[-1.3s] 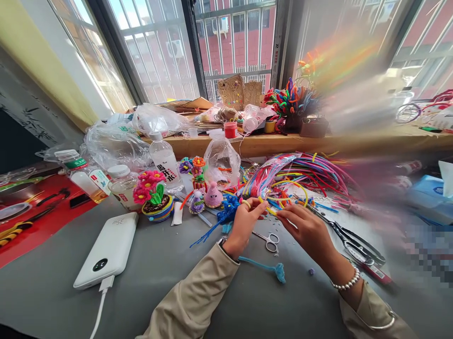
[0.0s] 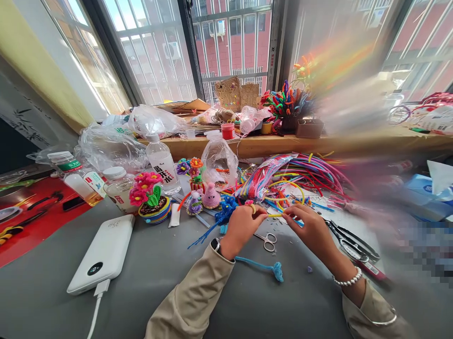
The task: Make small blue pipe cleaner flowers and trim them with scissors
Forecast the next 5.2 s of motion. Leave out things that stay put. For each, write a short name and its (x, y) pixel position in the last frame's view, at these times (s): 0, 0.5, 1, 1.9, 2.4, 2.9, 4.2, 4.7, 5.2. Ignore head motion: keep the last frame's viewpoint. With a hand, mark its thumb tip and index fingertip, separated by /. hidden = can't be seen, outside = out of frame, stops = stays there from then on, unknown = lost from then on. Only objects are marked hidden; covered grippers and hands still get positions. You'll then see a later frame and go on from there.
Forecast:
small silver scissors: (265, 240) (265, 240) (265, 240) (282, 228) (281, 220) (281, 220) (286, 222) (286, 219) (282, 224)
left hand: (268, 215)/(269, 216) (267, 218)/(268, 219) (264, 211)/(265, 214) (257, 199)/(256, 203) (255, 200)/(255, 202) (256, 201)/(255, 204) (263, 211)/(262, 208) (256, 205)/(256, 202) (262, 209)/(264, 201)
right hand: (285, 215)/(285, 218) (285, 215)/(284, 218) (290, 209)/(289, 210) (293, 236)/(292, 240) (284, 219)/(288, 224) (278, 221)/(288, 233) (276, 224)/(286, 231) (278, 222)/(286, 232) (274, 228)/(286, 237)

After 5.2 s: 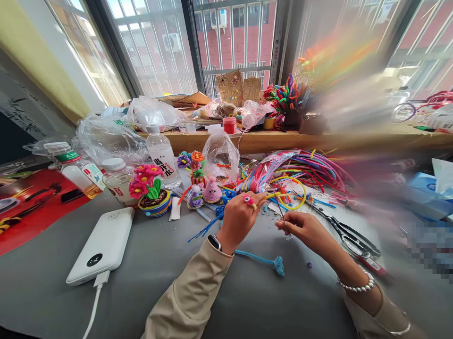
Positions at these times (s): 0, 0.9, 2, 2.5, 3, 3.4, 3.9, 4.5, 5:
small silver scissors: (284, 218) (282, 219) (281, 215) (284, 218) (280, 224) (281, 224) (285, 226) stops
small yellow pipe cleaner piece: hidden hidden hidden hidden (272, 208) (262, 200) (263, 201) (270, 207) (279, 219)
left hand: (264, 204)/(266, 196) (259, 202)/(267, 199) (261, 204)/(268, 200) (262, 207)/(262, 205) (272, 204)/(275, 207) (263, 196)/(261, 198) (266, 202)/(262, 197) (273, 211)/(268, 201) (282, 224)/(265, 211)
right hand: (275, 222)/(288, 232) (277, 224)/(284, 236) (277, 222)/(284, 236) (279, 223)/(290, 240) (278, 241)/(292, 249) (278, 240)/(291, 250) (283, 236)/(291, 241) (285, 222)/(286, 227) (280, 218)/(279, 222)

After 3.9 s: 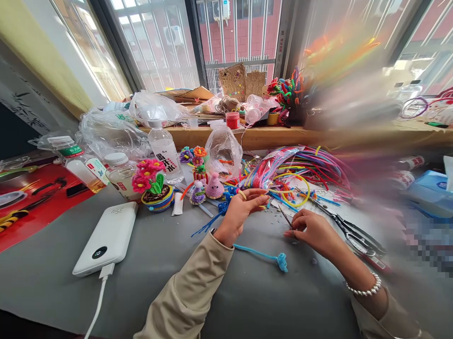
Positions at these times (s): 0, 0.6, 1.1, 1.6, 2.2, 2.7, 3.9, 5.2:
small yellow pipe cleaner piece: (267, 197) (273, 203) (282, 216) (284, 213) (282, 211) (295, 205) (295, 216) (286, 210)
light blue pipe cleaner flower: (280, 261) (280, 261) (280, 261) (280, 261) (280, 261) (283, 248) (289, 217) (268, 221)
left hand: (270, 198)/(265, 193) (277, 207)/(271, 197) (286, 220)/(268, 207) (287, 216)/(268, 206) (279, 209)/(264, 196) (277, 250)/(285, 229) (290, 223)/(283, 202) (285, 216)/(281, 198)
right hand: (286, 232)/(294, 237) (288, 219)/(289, 223) (283, 215)/(283, 219) (286, 212)/(286, 217) (289, 211)/(288, 215) (298, 207)/(298, 209) (302, 214)/(297, 216) (291, 212)/(289, 216)

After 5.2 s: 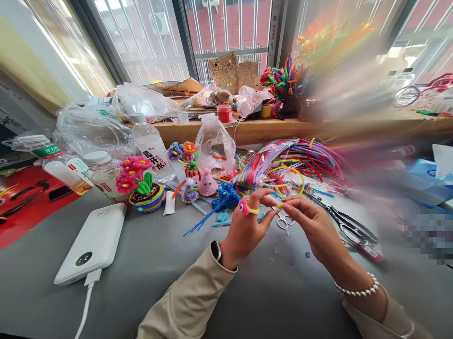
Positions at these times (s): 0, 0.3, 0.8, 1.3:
left hand: (278, 212)/(273, 194) (276, 212)/(274, 197) (275, 211)/(269, 193) (273, 211)/(264, 205)

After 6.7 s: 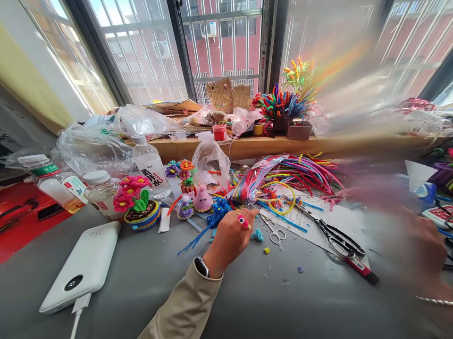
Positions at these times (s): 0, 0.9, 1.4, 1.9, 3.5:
left hand: (251, 222)/(257, 214) (261, 237)/(265, 235) (250, 234)/(243, 234) (251, 239)/(242, 239) (253, 237)/(244, 237)
right hand: (389, 225)/(386, 201) (393, 221)/(391, 205) (391, 230)/(387, 220) (389, 212)/(387, 205) (373, 221)/(391, 216)

